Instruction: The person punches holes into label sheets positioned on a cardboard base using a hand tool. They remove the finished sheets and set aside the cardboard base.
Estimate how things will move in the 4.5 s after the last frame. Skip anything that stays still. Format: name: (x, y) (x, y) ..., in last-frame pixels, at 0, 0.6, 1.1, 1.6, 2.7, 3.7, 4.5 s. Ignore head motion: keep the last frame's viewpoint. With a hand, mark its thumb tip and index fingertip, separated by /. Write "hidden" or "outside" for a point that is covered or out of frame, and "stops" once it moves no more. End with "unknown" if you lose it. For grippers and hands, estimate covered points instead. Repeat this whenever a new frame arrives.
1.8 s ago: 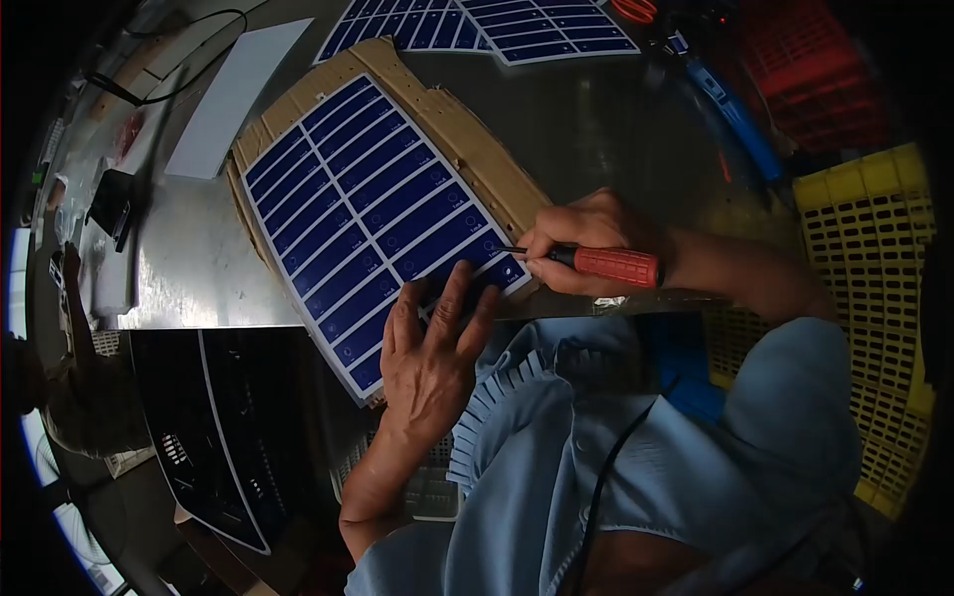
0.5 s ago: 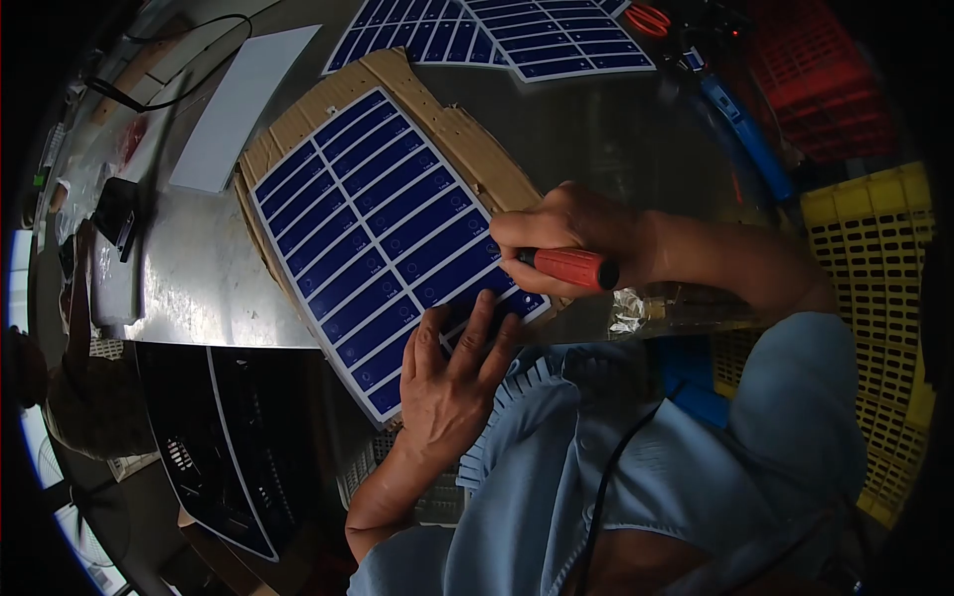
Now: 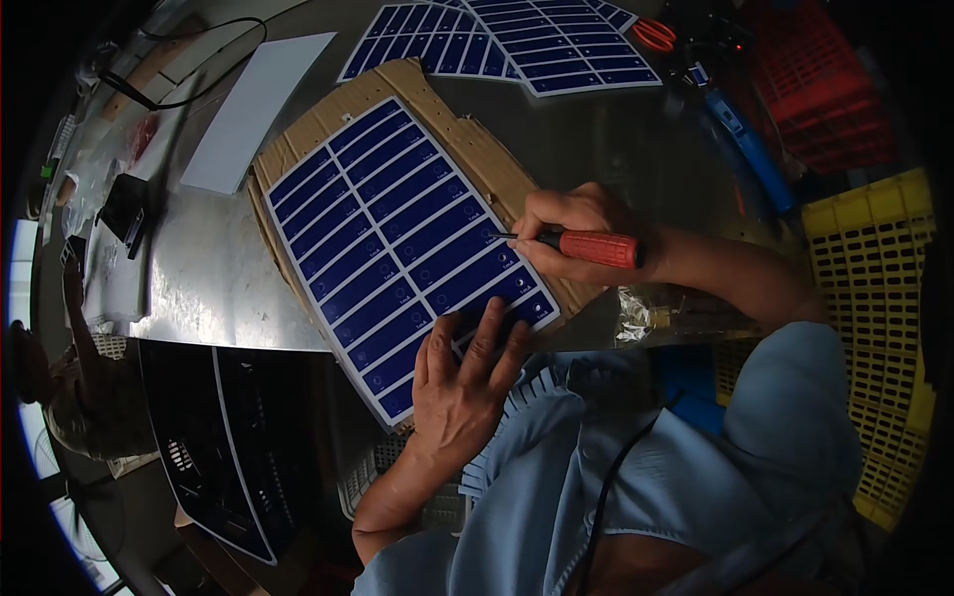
red-handled punch tool: (584, 246) (566, 231) (553, 211) (549, 205) (517, 191) (525, 156) (485, 131)
left hand: (492, 366)/(522, 325) (496, 365)/(523, 324) (494, 366)/(522, 324) (500, 382)/(522, 328) (397, 297)/(404, 262) unknown
right hand: (526, 248)/(537, 237) (518, 247)/(528, 237) (501, 219)/(511, 210) (495, 216)/(505, 208) (469, 196)/(481, 191) (462, 170)/(478, 165) (442, 160)/(461, 158)

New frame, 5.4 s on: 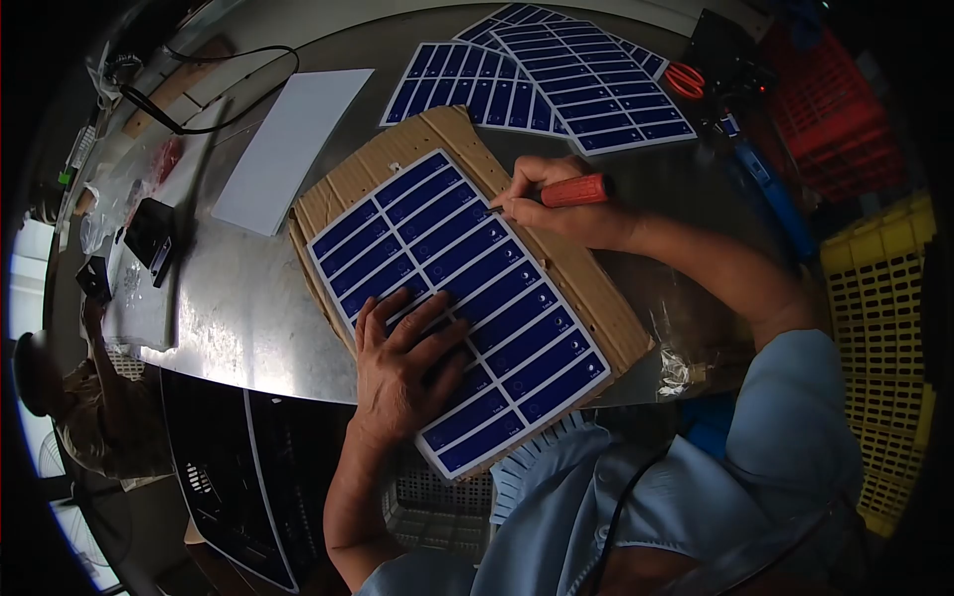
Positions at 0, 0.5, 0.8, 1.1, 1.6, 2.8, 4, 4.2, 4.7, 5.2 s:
red-handled punch tool: (563, 194) (533, 200) (546, 188) (534, 183) (524, 177) (479, 155) (471, 144) (506, 146) (622, 359) (629, 390)
right hand: (504, 208)/(516, 208) (495, 216)/(503, 212) (499, 210)/(507, 207) (483, 197)/(494, 193) (488, 197)/(498, 190) (452, 178)/(464, 171) (444, 164)/(453, 162) (454, 162)/(464, 160) (569, 374)/(575, 360) (577, 402)/(582, 390)

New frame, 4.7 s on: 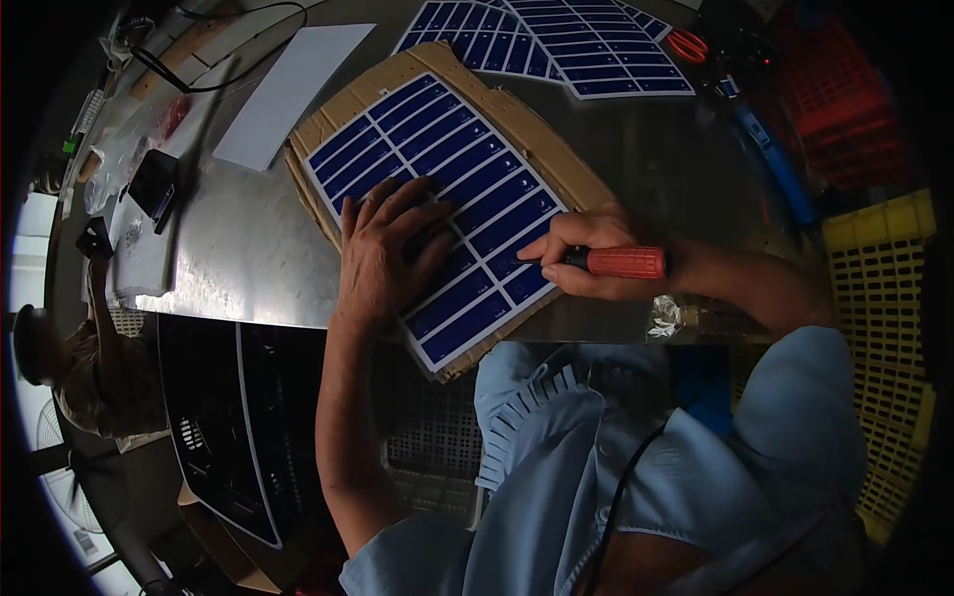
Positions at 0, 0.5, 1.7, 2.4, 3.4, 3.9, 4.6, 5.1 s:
red-handled punch tool: (608, 261) (617, 298) (613, 298) (603, 267) (581, 247) (543, 247) (548, 216) (544, 193)
right hand: (550, 275)/(557, 261) (560, 308)/(566, 296) (555, 300)/(560, 286) (544, 278)/(551, 268) (523, 255)/(530, 241) (507, 254)/(514, 242) (497, 225)/(505, 216) (486, 214)/(490, 206)

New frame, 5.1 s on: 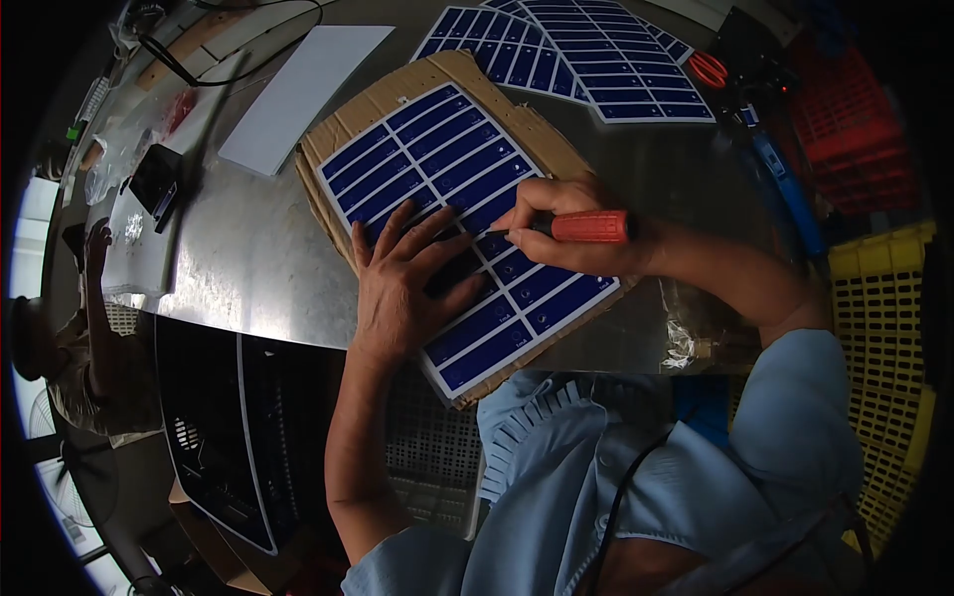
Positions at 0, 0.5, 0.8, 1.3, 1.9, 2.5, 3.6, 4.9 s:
red-handled punch tool: (577, 226) (557, 216) (531, 215) (542, 193) (500, 194) (518, 168) (484, 146) (464, 124)
right hand: (516, 246)/(520, 236) (506, 228)/(520, 220) (492, 231)/(507, 221) (487, 205)/(497, 200) (469, 206)/(478, 199) (462, 180)/(474, 175) (441, 164)/(453, 159) (424, 142)/(436, 139)

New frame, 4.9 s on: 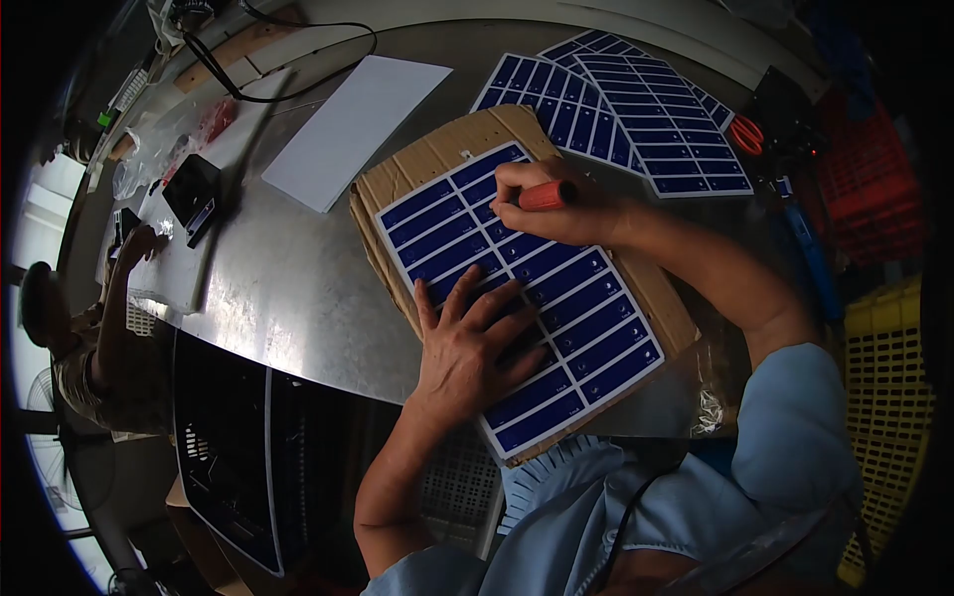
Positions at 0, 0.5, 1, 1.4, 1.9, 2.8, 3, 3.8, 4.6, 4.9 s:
red-handled punch tool: (538, 197) (547, 181) (517, 176) (537, 161) (510, 156) (658, 337) (675, 361) (699, 398) (661, 413) (644, 431)
right hand: (499, 212)/(508, 207) (495, 189)/(505, 189) (482, 191)/(492, 186) (482, 176)/(490, 179) (472, 172)/(482, 170) (607, 342)/(609, 324) (622, 368)/(629, 355) (646, 405)/(652, 388) (611, 427)/(615, 409) (598, 425)/(606, 416)

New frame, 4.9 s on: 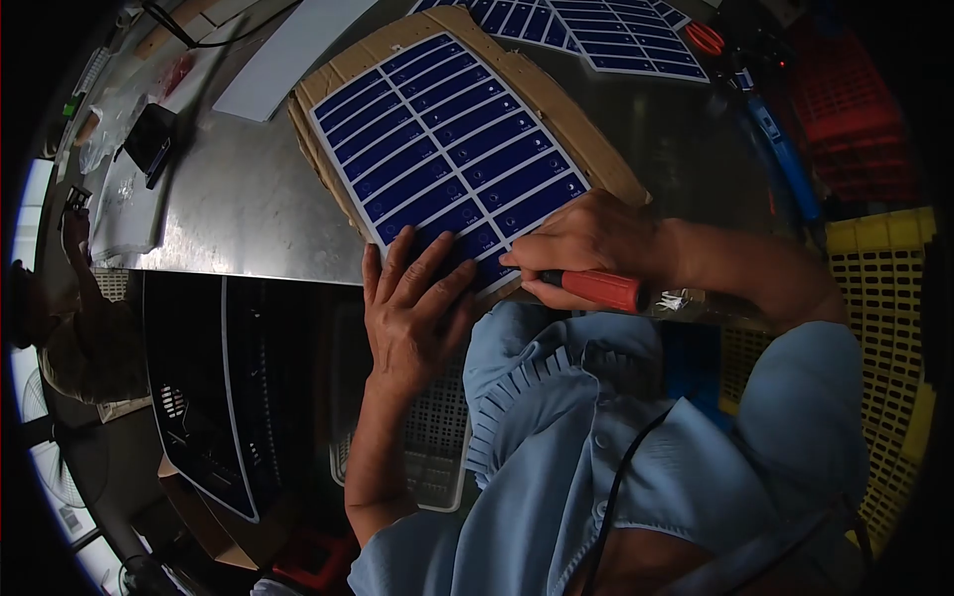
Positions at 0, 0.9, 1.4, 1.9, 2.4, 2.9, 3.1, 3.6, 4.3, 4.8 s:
red-handled punch tool: (587, 286) (554, 263) (564, 217) (538, 219) (534, 187) (529, 166) (523, 159) (493, 155) (503, 131) (468, 155)
right hand: (531, 279)/(538, 266) (508, 257)/(516, 242) (504, 226)/(513, 216) (491, 228)/(498, 215) (480, 200)/(483, 189) (470, 185)/(480, 176) (466, 168)/(475, 162) (451, 174)/(463, 163) (440, 145)/(452, 137) (431, 155)/(443, 145)

